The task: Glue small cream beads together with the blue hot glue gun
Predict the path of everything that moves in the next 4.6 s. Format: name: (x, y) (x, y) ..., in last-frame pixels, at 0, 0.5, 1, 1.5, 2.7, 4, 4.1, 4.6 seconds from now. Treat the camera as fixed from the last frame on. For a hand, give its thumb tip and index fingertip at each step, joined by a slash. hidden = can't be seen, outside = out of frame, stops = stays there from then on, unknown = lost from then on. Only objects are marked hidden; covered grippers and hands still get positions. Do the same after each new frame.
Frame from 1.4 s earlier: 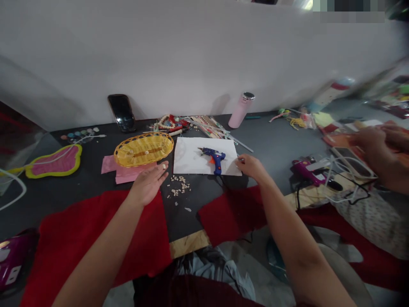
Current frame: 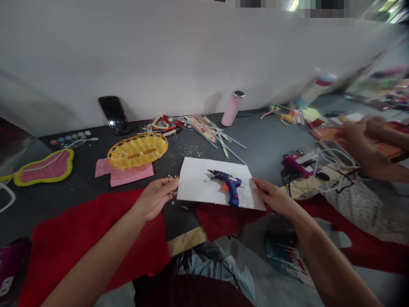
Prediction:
blue hot glue gun: (229, 182) (229, 173) (235, 173) (230, 159) (228, 153) (223, 156) (222, 154) (219, 154)
white rectangular board: (219, 182) (217, 173) (223, 172) (220, 159) (217, 152) (214, 155) (212, 154) (208, 152)
left hand: (178, 183)/(182, 182) (181, 175)/(183, 176) (186, 175)/(188, 175) (189, 155)/(188, 157) (195, 146)/(193, 148) (190, 153)/(187, 154) (190, 151)/(187, 152) (180, 165)/(180, 162)
right hand: (254, 189)/(250, 180) (251, 179)/(247, 172) (255, 178)/(251, 171) (249, 164)/(246, 159) (177, 174)/(179, 165) (242, 173)/(241, 163) (241, 171)/(239, 161) (240, 164)/(238, 157)

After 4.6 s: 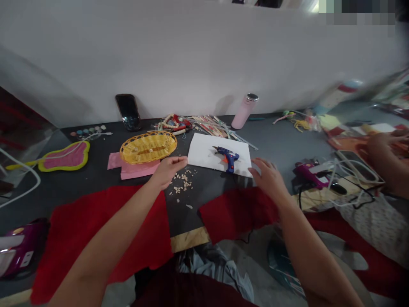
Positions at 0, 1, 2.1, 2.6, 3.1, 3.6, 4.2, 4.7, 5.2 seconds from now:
blue hot glue gun: (229, 156) (229, 156) (229, 156) (229, 150) (228, 145) (207, 158) (196, 171) stops
left hand: (189, 164)/(188, 161) (162, 169)/(164, 169) (162, 170)/(165, 170) (162, 171)/(165, 171) (162, 171)/(165, 171) (165, 171)/(167, 170) (166, 171)/(170, 171) stops
right hand: (250, 168)/(248, 161) (191, 168)/(187, 170) (226, 162)/(234, 171) (231, 153)/(227, 157) (227, 150)/(226, 152) (207, 163)/(200, 162) (199, 176)/(193, 185) (198, 177)/(195, 188) (199, 178)/(196, 187)

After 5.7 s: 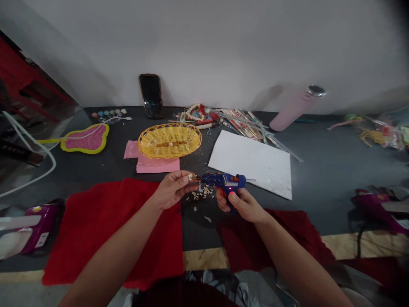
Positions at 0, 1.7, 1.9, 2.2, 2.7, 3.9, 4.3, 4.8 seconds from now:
blue hot glue gun: (226, 182) (251, 158) stops
glued cream bead cluster: (190, 177) (182, 169) (181, 169) (182, 170) (184, 171) (186, 172) (197, 186) (199, 189)
left hand: (190, 178)/(193, 176) (181, 171)/(183, 170) (181, 171)/(183, 170) (181, 172)/(183, 170) (183, 172)/(185, 171) (184, 174)/(187, 173) (196, 186)/(199, 185) (199, 191)/(201, 190)
right hand: (231, 195)/(223, 202) (259, 156)/(262, 169) (251, 161)/(247, 161) (214, 181)/(206, 183) (217, 176)/(213, 175) (205, 197)/(205, 197) (207, 187)/(207, 186) (204, 191)/(203, 192)

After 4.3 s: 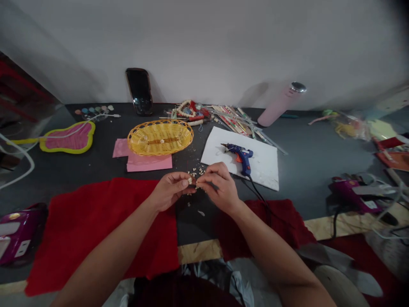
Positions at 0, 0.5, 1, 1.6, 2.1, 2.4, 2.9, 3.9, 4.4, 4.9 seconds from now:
left hand: (189, 181)/(191, 180) (191, 186)/(193, 184) (190, 184)/(192, 183) (191, 185)/(192, 183) (191, 186)/(192, 186) (191, 186)/(193, 185) (194, 188)/(195, 185) (191, 185)/(192, 186) (192, 186)/(191, 188) (189, 183)/(190, 184)
right hand: (199, 181)/(199, 180) (196, 186)/(195, 187) (198, 184)/(197, 185) (198, 186)/(196, 186) (193, 191)/(190, 181) (195, 187)/(193, 182) (195, 188)/(191, 182) (195, 189)/(189, 181) (194, 190)/(187, 183) (198, 185)/(193, 177)

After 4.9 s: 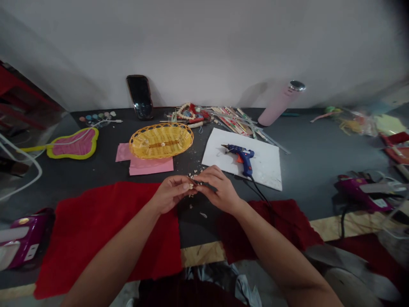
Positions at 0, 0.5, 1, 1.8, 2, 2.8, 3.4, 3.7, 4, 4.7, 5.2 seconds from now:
glued cream bead cluster: (191, 186) (169, 167) (170, 168) (173, 169) (172, 169) (175, 170) (173, 169) (174, 169) (174, 170) (175, 170) (182, 175)
left hand: (190, 185)/(191, 186) (166, 168)/(172, 167) (168, 168)/(172, 167) (170, 170)/(174, 169) (171, 169)/(175, 168) (173, 171)/(176, 170) (173, 171)/(176, 170) (172, 170)/(176, 170) (174, 170)/(176, 170) (174, 171)/(178, 171) (181, 177)/(183, 175)
right hand: (198, 187)/(193, 180) (202, 177)/(199, 179) (210, 168)/(208, 179) (208, 174)/(201, 175) (211, 175)/(203, 174) (200, 181)/(195, 183) (198, 186)/(190, 187) (192, 192)/(186, 195) (191, 196)/(186, 195) (193, 193)/(189, 194) (195, 184)/(193, 184)

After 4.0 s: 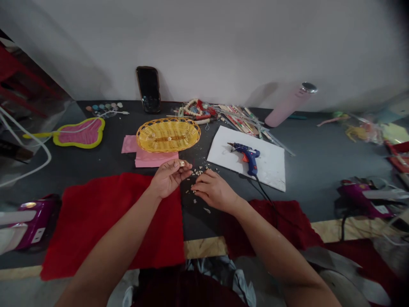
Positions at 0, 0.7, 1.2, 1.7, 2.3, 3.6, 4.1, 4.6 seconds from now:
blue hot glue gun: (249, 154) (249, 154) (249, 154) (249, 154) (249, 154) (261, 146) (224, 167) (222, 168)
glued cream bead cluster: (182, 164) (183, 164) (189, 169) (197, 177) (188, 167) (187, 167) (184, 163) (185, 163)
left hand: (181, 164)/(184, 164) (182, 165)/(185, 165) (188, 171)/(191, 170) (196, 178)/(199, 177) (185, 168)/(189, 168) (186, 167)/(189, 168) (183, 164)/(186, 164) (184, 165)/(185, 166)
right hand: (197, 191)/(191, 190) (199, 188)/(194, 189) (202, 179)/(200, 179) (205, 180)/(203, 179) (217, 172)/(215, 174) (249, 159)/(246, 156) (226, 181)/(215, 178) (226, 182)/(216, 183)

